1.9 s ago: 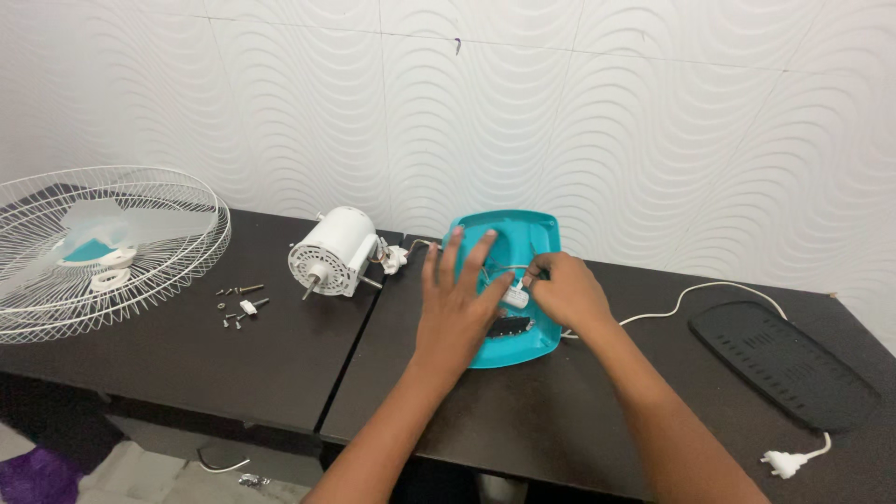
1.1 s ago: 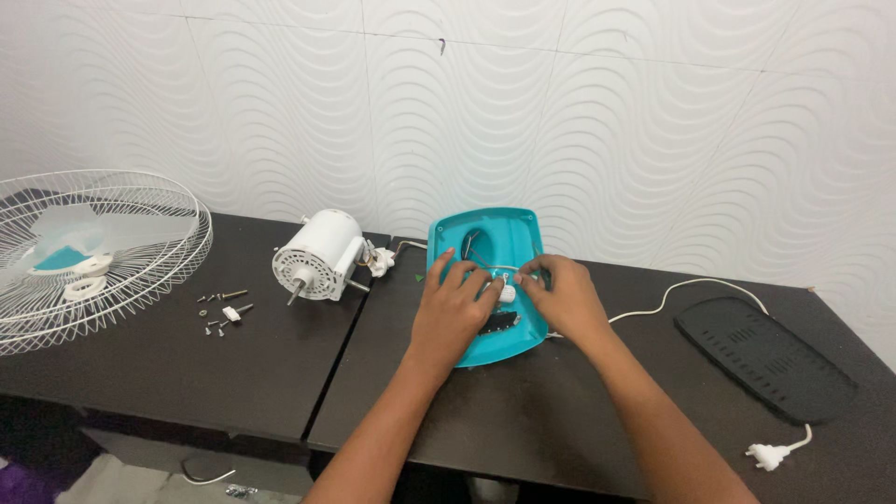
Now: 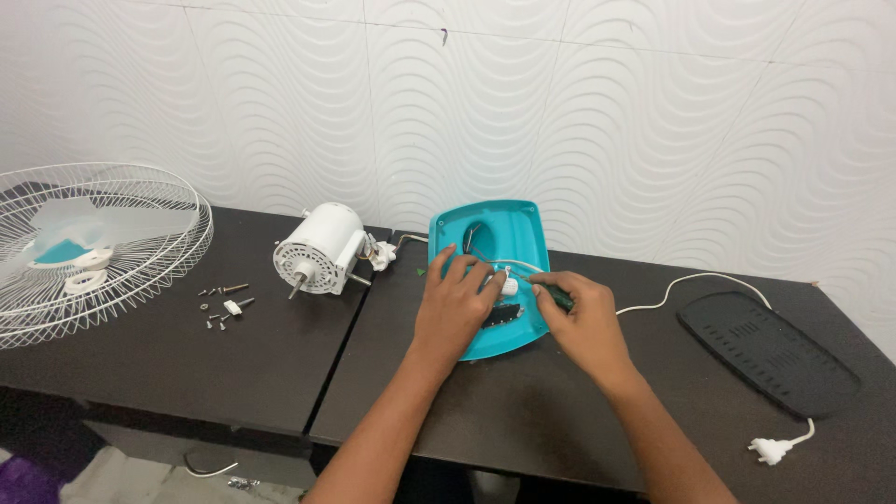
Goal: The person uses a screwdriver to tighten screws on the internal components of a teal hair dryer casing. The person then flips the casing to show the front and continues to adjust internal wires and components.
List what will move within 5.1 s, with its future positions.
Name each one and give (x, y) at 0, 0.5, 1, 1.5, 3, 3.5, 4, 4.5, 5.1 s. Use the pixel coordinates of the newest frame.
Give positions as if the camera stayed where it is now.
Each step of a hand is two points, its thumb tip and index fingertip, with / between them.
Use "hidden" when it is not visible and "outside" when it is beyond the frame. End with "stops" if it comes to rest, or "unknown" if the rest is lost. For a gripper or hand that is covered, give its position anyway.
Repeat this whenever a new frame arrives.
green-handled screwdriver: (547, 290) (546, 287) (538, 281) (528, 278) (522, 274) stops
right hand: (537, 289)/(533, 278) (535, 286)/(533, 276) (532, 274)/(530, 273) (529, 285)/(545, 281) (526, 281)/(537, 282) (523, 281)/(537, 283) (516, 286)/(534, 268) (519, 282)/(546, 293) (524, 283)/(537, 274)

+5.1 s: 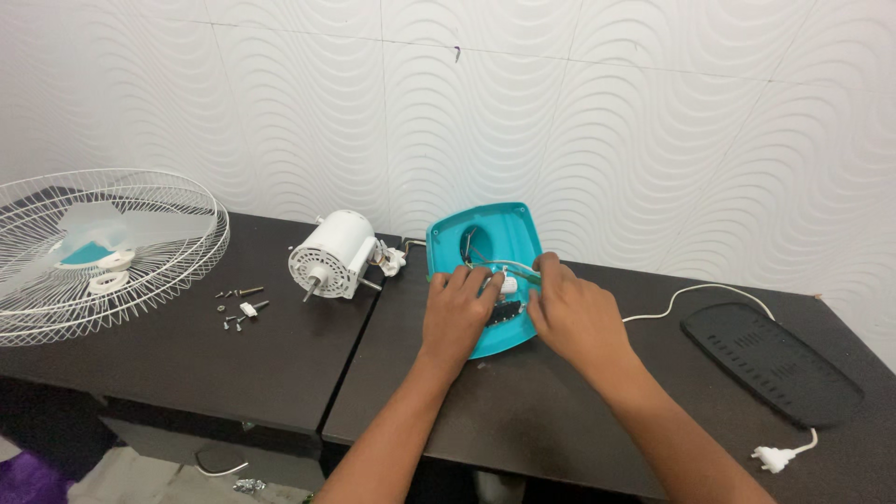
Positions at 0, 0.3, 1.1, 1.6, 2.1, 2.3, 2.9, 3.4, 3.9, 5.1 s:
left hand: (492, 295)/(500, 273) (495, 295)/(500, 273) (493, 294)/(499, 273) (492, 293)/(498, 272) (493, 294)/(497, 273) (493, 295)/(498, 275) (495, 294)/(497, 274) (492, 295)/(498, 273) (490, 277)/(451, 240) (496, 282)/(448, 249)
right hand: (532, 288)/(546, 279) (528, 282)/(556, 293) (530, 285)/(545, 279) (535, 282)/(544, 272) (522, 282)/(541, 273) (526, 277)/(543, 272) (528, 279)/(540, 273) (514, 273)/(533, 273) (523, 269)/(529, 262) (527, 285)/(536, 264)

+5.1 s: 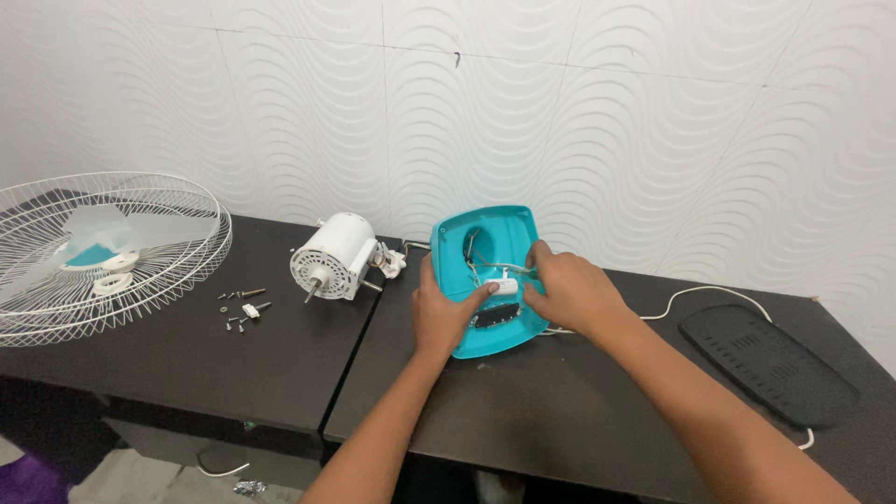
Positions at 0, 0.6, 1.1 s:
right hand: (527, 288)/(536, 267) (529, 279)/(541, 286) (541, 289)/(539, 282)

